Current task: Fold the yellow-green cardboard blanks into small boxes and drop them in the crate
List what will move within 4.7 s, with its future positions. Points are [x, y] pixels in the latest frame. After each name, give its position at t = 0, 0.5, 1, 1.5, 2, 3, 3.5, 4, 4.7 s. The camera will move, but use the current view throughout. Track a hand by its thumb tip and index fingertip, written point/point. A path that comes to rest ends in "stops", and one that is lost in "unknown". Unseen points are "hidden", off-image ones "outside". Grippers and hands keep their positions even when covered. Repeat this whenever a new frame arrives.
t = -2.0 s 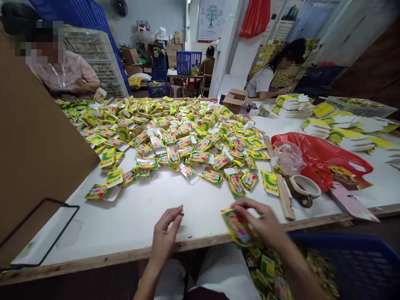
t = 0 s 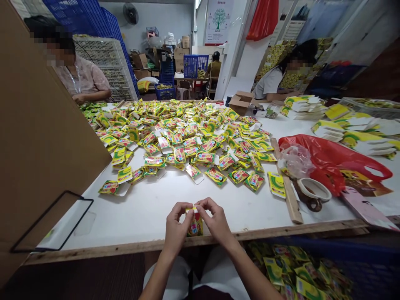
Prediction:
yellow-green cardboard box: [216, 175] [216, 175] [216, 175] [205, 194] [193, 219] [194, 223] [195, 223] hidden hidden
yellow-green cardboard box: [194, 172] [194, 172] [194, 172] [194, 172] [194, 172] [194, 172] [194, 172] [194, 172] [198, 197]
left hand: [192, 211]/[193, 209] [192, 212]/[194, 209] [192, 212]/[193, 207] [190, 209]/[187, 200] [192, 212]/[196, 205] [192, 211]/[194, 209] [192, 212]/[193, 210] [190, 208]/[191, 206] [183, 207]/[180, 202]
right hand: [198, 208]/[199, 211] [196, 210]/[194, 211] [236, 199]/[235, 201] [207, 204]/[210, 191] [199, 214]/[197, 203] [198, 210]/[196, 210] [196, 211]/[194, 210] [233, 215]/[228, 205] [205, 188]/[200, 187]

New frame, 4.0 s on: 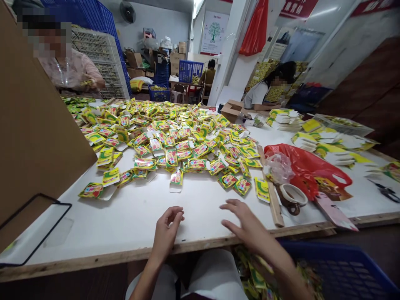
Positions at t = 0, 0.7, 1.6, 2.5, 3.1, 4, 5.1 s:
yellow-green cardboard box: [176, 179] [191, 200] [186, 224] [187, 225] [235, 227] hidden hidden
yellow-green cardboard box: [144, 165] [144, 165] [144, 165] [144, 165] [144, 165] [185, 225] [187, 225]
left hand: [181, 212]/[182, 210] [174, 211]/[171, 205] [183, 215]/[184, 212] [184, 210]/[184, 210] [160, 193]/[154, 186] [180, 217]/[180, 211] [185, 213]/[186, 211]
right hand: [223, 219]/[219, 210] [198, 192]/[193, 191] [192, 211]/[189, 211] [190, 208]/[189, 210] [236, 212]/[234, 214] [193, 218]/[192, 210] [193, 211]/[191, 212]

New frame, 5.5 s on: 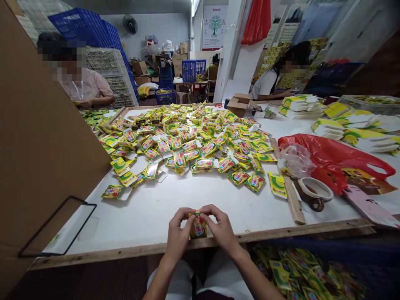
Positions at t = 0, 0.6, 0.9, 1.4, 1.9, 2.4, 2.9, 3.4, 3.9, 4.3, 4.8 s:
yellow-green cardboard box: [151, 169] [149, 171] [182, 204] [197, 220] [197, 221] [195, 221] [193, 221] [193, 220] [289, 260] hidden hidden
yellow-green cardboard box: [127, 178] [127, 178] [127, 178] [127, 178] [127, 178] [127, 178] [127, 178] [127, 178] [124, 178] [169, 192] [190, 222]
left hand: [195, 217]/[197, 214] [157, 177]/[146, 168] [183, 216]/[171, 202] [191, 219]/[187, 206] [193, 214]/[193, 206] [193, 208]/[193, 206] [192, 210]/[194, 211] [180, 207]/[180, 199] [135, 186]/[132, 177] [157, 192]/[158, 183] [182, 229]/[177, 219]
right hand: [201, 214]/[198, 214] [239, 230]/[236, 231] [198, 213]/[201, 204] [202, 216]/[202, 206] [203, 208]/[201, 202] [198, 206]/[197, 207] [198, 207]/[197, 210] [199, 214]/[198, 210] [282, 239]/[280, 237] [213, 211]/[208, 207] [202, 225]/[200, 219]

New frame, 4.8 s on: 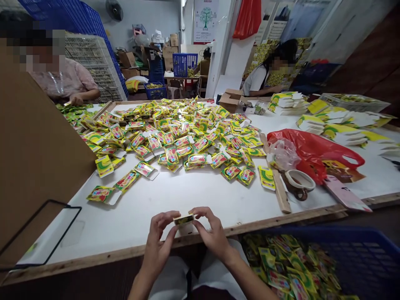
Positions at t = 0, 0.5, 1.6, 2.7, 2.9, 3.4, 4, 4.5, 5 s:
left hand: [175, 227]/[170, 217] [177, 230]/[179, 217] [183, 215]/[188, 210] [183, 206]/[184, 206] [183, 205]/[184, 205] [183, 206]/[185, 207] [187, 214]/[187, 204] [185, 214]/[181, 205] [140, 206]/[140, 194]
right hand: [196, 222]/[193, 216] [199, 226]/[195, 219] [193, 210]/[187, 210] [190, 204]/[189, 205] [189, 202]/[188, 204] [188, 205]/[188, 207] [190, 209]/[188, 207] [190, 210]/[188, 206] [195, 205]/[193, 204]

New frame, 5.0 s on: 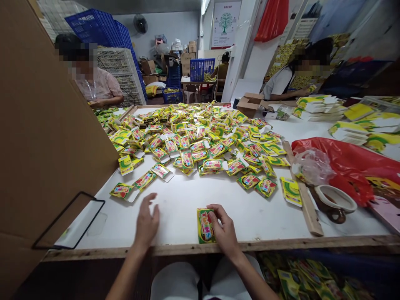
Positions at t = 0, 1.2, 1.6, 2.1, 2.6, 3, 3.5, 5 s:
yellow-green cardboard box: [123, 192] [195, 217] [200, 226] [199, 228] [199, 226] [219, 228] hidden hidden
yellow-green cardboard box: [144, 180] [144, 180] [144, 180] [144, 180] [144, 180] [144, 180] [173, 195] [198, 230]
left hand: [156, 206]/[157, 194] [192, 214]/[185, 205] [197, 217]/[199, 214] [197, 215]/[198, 213] [196, 211]/[196, 211] [183, 212]/[190, 206] [173, 203]/[178, 190] [197, 217]/[197, 214]
right hand: [210, 212]/[207, 210] [213, 219]/[210, 209] [206, 216]/[203, 214] [203, 215]/[201, 214] [203, 210]/[202, 212] [227, 215]/[222, 218] [235, 225]/[231, 227] [202, 215]/[200, 216]

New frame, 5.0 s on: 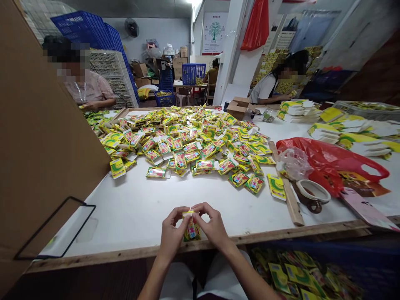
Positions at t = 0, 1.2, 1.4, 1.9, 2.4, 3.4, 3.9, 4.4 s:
yellow-green cardboard box: [191, 226] [208, 222] [269, 242] hidden hidden hidden hidden hidden
yellow-green cardboard box: [205, 165] [205, 165] [205, 165] [206, 165] [193, 217] [197, 223] [198, 224] hidden
left hand: [190, 215]/[191, 212] [188, 216]/[186, 208] [186, 212]/[186, 210] [184, 212]/[185, 212] [188, 214]/[185, 202] [193, 210]/[196, 209] [195, 216]/[196, 211] [193, 212]/[193, 211]
right hand: [196, 213]/[193, 214] [216, 209]/[213, 212] [253, 217]/[254, 221] [210, 171]/[212, 167] [202, 206]/[199, 202] [197, 208]/[196, 209] [196, 212]/[195, 213] [254, 205]/[250, 201]

